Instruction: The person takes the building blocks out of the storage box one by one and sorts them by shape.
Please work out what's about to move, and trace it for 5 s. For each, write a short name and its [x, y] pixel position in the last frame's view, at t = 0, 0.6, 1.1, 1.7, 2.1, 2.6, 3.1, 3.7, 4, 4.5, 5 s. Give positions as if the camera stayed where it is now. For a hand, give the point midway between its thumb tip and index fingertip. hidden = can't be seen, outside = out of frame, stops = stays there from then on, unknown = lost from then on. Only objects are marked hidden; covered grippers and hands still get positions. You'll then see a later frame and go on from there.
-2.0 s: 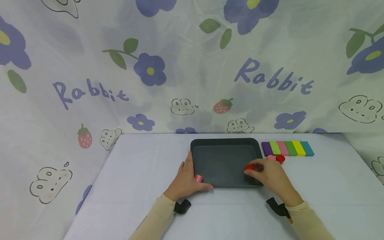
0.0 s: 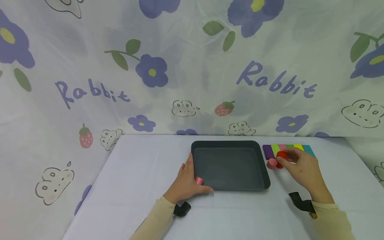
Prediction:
red cylinder block: [282, 155] [288, 155] [291, 157] [293, 159] [292, 161] stops
right hand: [276, 156] [282, 155] [286, 157] [288, 160] [287, 162] [287, 163] [288, 161] [273, 157] [259, 158] [237, 162] [216, 166]

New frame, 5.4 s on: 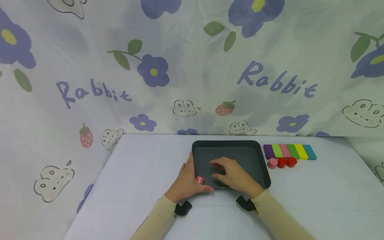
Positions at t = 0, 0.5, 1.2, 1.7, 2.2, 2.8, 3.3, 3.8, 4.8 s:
pink cylinder block: [200, 180] [200, 180] [201, 180] [202, 180] [205, 180] [213, 174] [221, 172] [227, 171] [245, 168]
right hand: [205, 171] [196, 178] [193, 181] [195, 181] [199, 182] [207, 175] [214, 172] [221, 171] [239, 169]

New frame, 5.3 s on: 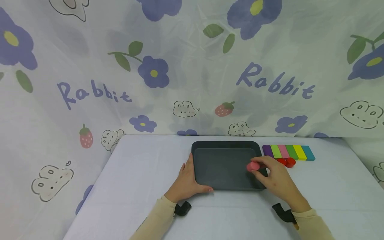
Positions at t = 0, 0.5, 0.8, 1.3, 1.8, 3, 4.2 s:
pink cylinder block: [253, 167] [261, 164] [267, 163] [279, 161] [289, 159] [302, 159] hidden
right hand: [247, 168] [256, 165] [261, 163] [273, 161] [283, 158] [297, 158] unknown

